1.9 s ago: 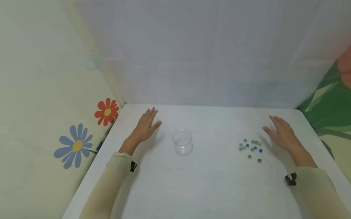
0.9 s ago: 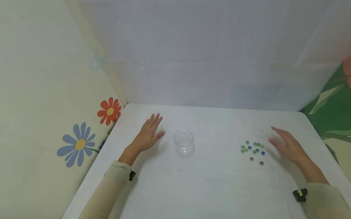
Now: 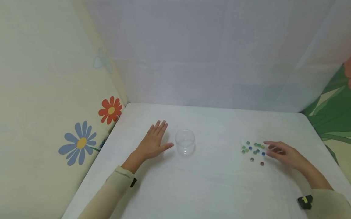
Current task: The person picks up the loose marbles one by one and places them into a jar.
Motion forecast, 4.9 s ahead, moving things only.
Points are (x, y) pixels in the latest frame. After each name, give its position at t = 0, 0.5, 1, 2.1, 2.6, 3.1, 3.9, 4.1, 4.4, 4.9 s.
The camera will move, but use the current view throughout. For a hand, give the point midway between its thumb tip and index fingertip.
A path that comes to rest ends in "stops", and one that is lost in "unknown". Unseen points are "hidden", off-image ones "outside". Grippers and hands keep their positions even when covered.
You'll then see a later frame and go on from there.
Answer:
dark blue marble: (263, 154) (263, 154) (263, 154) (263, 154) (264, 154) (265, 153) (261, 148) (258, 147) (254, 144) (245, 141)
left hand: (164, 133) (167, 137) (170, 139) unknown
right hand: (259, 147) (257, 153) (257, 155) (256, 155) (258, 155) (259, 154) (255, 148) (252, 147) (247, 144) (239, 142)

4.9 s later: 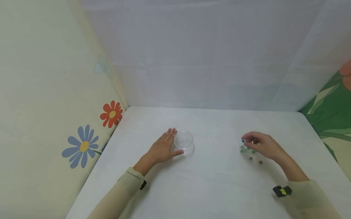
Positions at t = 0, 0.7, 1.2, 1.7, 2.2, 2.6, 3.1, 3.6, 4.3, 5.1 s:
dark blue marble: (243, 141) (231, 141) (221, 141) (215, 141) (209, 139) (201, 138) (194, 137) (190, 136) (187, 135) hidden
right hand: (237, 141) (225, 141) (216, 142) (209, 143) (203, 141) (196, 139) (188, 138) (184, 137) (181, 136) (181, 135)

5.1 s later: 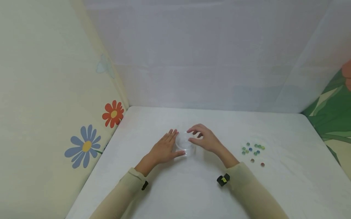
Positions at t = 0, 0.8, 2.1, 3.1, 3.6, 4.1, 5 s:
right hand: (182, 136) (194, 135) (222, 138) (248, 142) (253, 146) (256, 151) (257, 159)

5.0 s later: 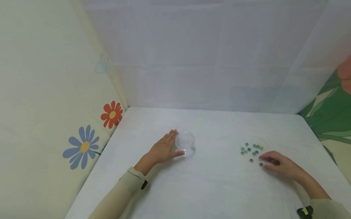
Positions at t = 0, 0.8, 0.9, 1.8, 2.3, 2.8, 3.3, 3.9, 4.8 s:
red marble: (261, 164) (261, 164) (261, 164) (261, 164) (258, 160) (252, 154) (243, 149) (234, 144) (220, 141)
right hand: (254, 162) (253, 165) (253, 165) (255, 165) (252, 161) (246, 154) (237, 150) (228, 145) (213, 142)

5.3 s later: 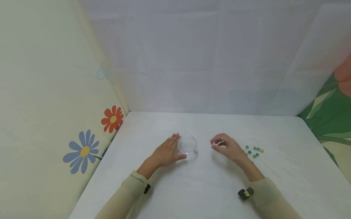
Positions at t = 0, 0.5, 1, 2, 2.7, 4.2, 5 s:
red marble: (212, 143) (206, 143) (201, 143) (193, 141) hidden (184, 145) (184, 145)
right hand: (205, 144) (199, 144) (194, 144) (186, 142) (185, 140) (205, 152) (232, 153)

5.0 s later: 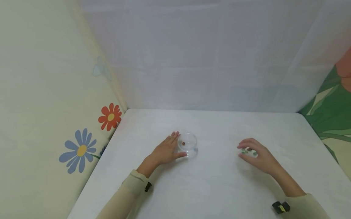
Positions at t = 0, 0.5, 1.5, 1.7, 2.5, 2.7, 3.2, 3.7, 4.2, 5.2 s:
teal blue marble: (257, 153) (257, 153) (257, 153) (257, 153) (257, 153) (257, 153) (258, 153) (257, 150) (250, 147) (233, 146)
right hand: (233, 152) (244, 151) (254, 153) (253, 153) (252, 153) (252, 153) (253, 153) (252, 151) (243, 147) (228, 146)

